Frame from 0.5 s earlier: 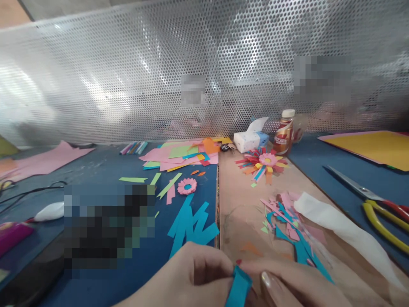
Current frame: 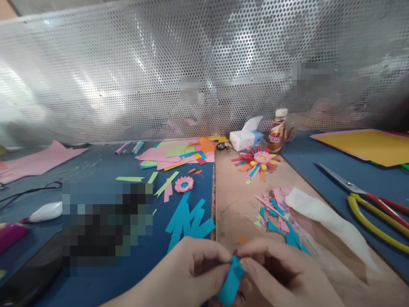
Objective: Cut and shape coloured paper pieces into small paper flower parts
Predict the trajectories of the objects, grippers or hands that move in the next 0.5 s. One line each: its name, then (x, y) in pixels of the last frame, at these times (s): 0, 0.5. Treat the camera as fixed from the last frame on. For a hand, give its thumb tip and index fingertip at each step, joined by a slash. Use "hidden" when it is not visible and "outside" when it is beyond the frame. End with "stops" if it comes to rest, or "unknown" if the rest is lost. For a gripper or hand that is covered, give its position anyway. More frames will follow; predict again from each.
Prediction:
left hand: (246, 276)/(252, 286) (238, 267)/(242, 278)

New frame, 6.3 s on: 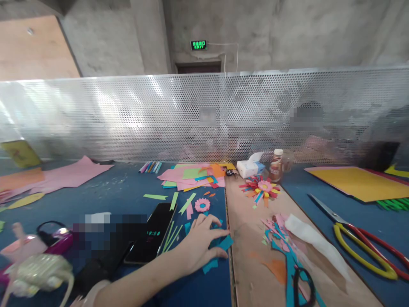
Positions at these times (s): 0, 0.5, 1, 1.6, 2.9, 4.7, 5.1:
blue paper strip: (224, 244) (224, 234) (183, 248) (180, 247) (179, 249) (177, 234) (66, 174)
yellow hot glue gun: hidden hidden (238, 250) (219, 253) (219, 251) (219, 220) (219, 9)
left hand: (229, 258)/(231, 234) (235, 249)/(229, 240) (189, 234)/(185, 234) (183, 236)/(181, 235) (182, 236)/(180, 233) (175, 225)/(175, 224) (53, 169)/(56, 171)

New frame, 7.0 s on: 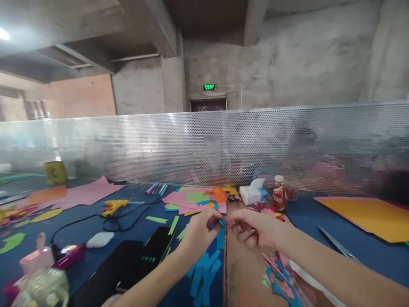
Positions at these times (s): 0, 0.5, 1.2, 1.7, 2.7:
blue paper strip: (221, 221) (223, 245) (227, 248) (225, 248) (222, 255)
left hand: (218, 225)/(225, 221) (218, 243)/(223, 240) (222, 246)/(225, 250) (220, 251)/(224, 252) (218, 255)/(217, 257)
right hand: (226, 219)/(236, 225) (228, 242)/(240, 244) (230, 245)/(233, 251) (227, 249)/(231, 250) (223, 254)/(229, 262)

